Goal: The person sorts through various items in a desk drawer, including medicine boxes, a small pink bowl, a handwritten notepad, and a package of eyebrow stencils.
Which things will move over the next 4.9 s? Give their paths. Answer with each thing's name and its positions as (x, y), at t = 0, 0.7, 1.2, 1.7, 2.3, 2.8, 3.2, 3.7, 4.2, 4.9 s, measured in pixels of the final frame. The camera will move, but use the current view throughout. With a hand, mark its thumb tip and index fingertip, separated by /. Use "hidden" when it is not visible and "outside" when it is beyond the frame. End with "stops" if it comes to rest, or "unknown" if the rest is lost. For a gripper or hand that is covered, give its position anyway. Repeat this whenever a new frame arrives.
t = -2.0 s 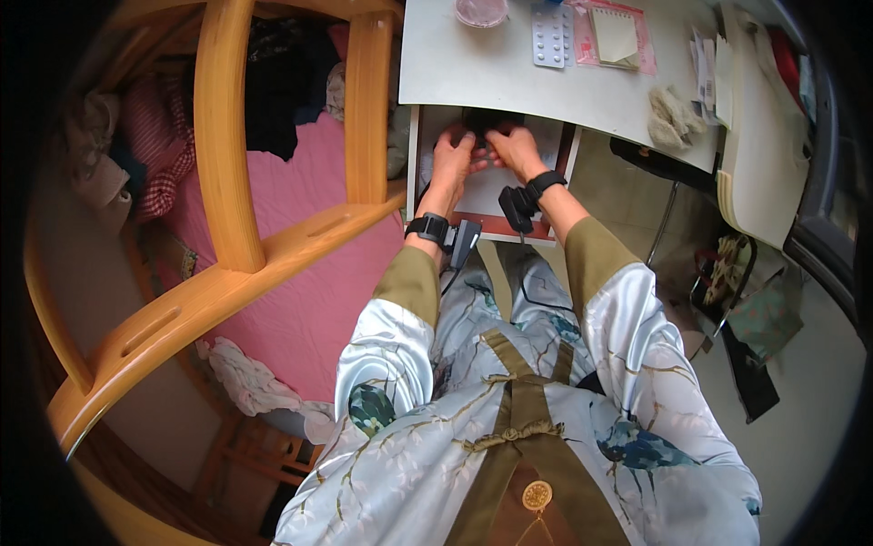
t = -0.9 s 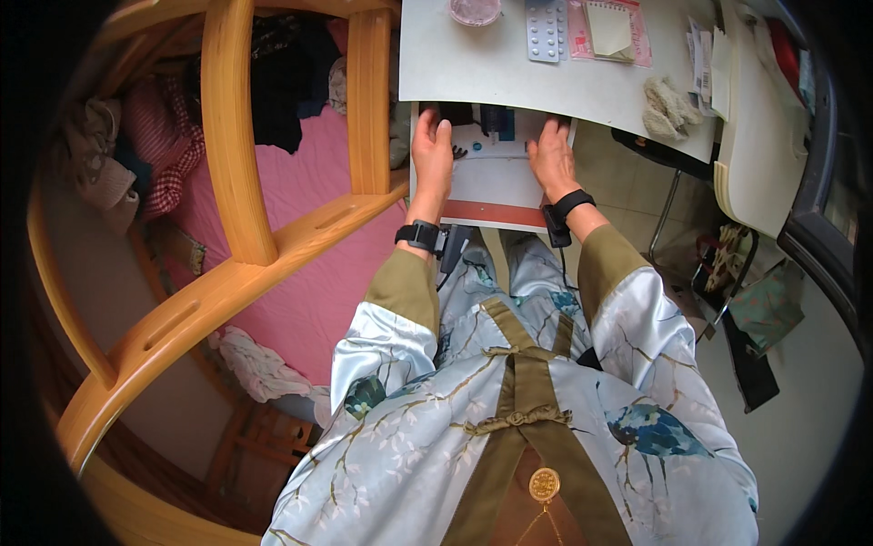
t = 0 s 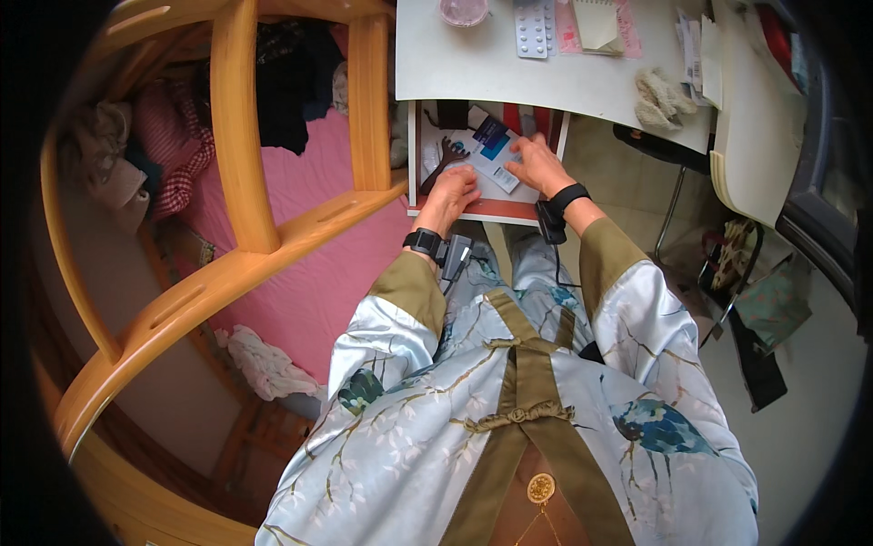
white and blue foil sachet: (492, 150) (507, 169) (564, 223) (591, 211) (586, 108) (548, 71) (572, 74) (632, 62) (611, 89) (683, 100)
left hand: (472, 170)/(472, 168) (483, 159)/(487, 154) (529, 173)/(530, 160) (554, 153)/(556, 149) (561, 101)/(560, 94) (528, 76)/(529, 67) (544, 78)/(546, 70) (552, 38)/(533, 23) (540, 48)/(573, 44) (578, 94)/(592, 53)
right hand: (511, 168)/(516, 147) (538, 175)/(534, 151) (577, 195)/(563, 179) (603, 193)/(584, 178) (600, 136)/(588, 131) (593, 111)/(577, 104) (599, 112)/(582, 104) (625, 103)/(625, 75) (654, 117)/(644, 97) (703, 136)/(681, 122)

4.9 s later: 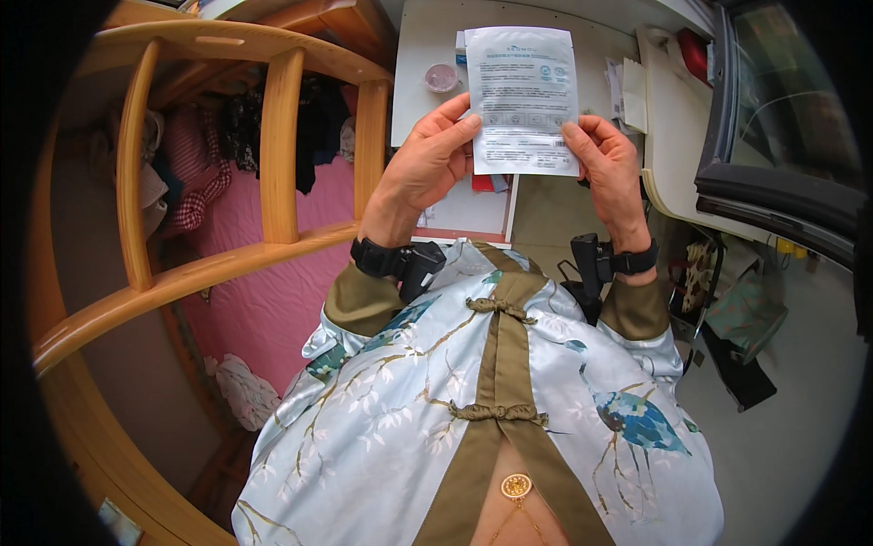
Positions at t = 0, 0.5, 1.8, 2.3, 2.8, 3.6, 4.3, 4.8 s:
white and blue foil sachet: (521, 101) (525, 103) (526, 110) (524, 114) (523, 117) (526, 118) (520, 121) (517, 125)
left hand: (479, 116)/(495, 96) (493, 132)/(492, 87) (491, 134)/(492, 92) unknown

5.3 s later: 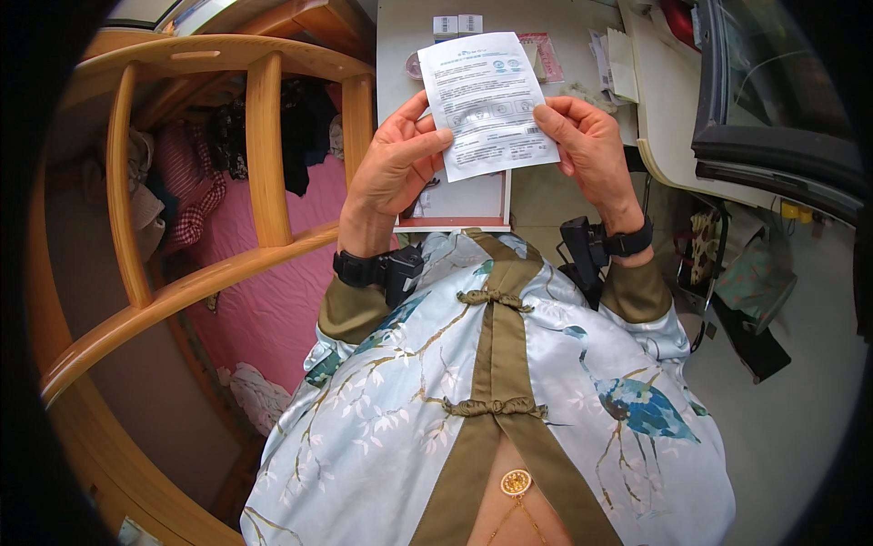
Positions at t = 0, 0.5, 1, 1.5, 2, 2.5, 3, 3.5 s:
white and blue foil sachet: (488, 106) (488, 105) (481, 124) (479, 139) (477, 138) (483, 112) (456, 97) (562, 55)
left hand: (451, 134)/(452, 89) (451, 133)/(452, 90) (454, 120)/(463, 100) (471, 121)/(477, 113) (468, 119)/(476, 112) (462, 104)/(464, 82) (417, 87)/(429, 78) (418, 105)/(431, 98)
right hand: (542, 110)/(531, 110) (542, 112)/(533, 112) (522, 125)/(518, 127) (511, 130)/(507, 136) (508, 126)/(508, 136) (493, 118)/(500, 106) (502, 126)/(496, 116) (573, 86)/(570, 80)

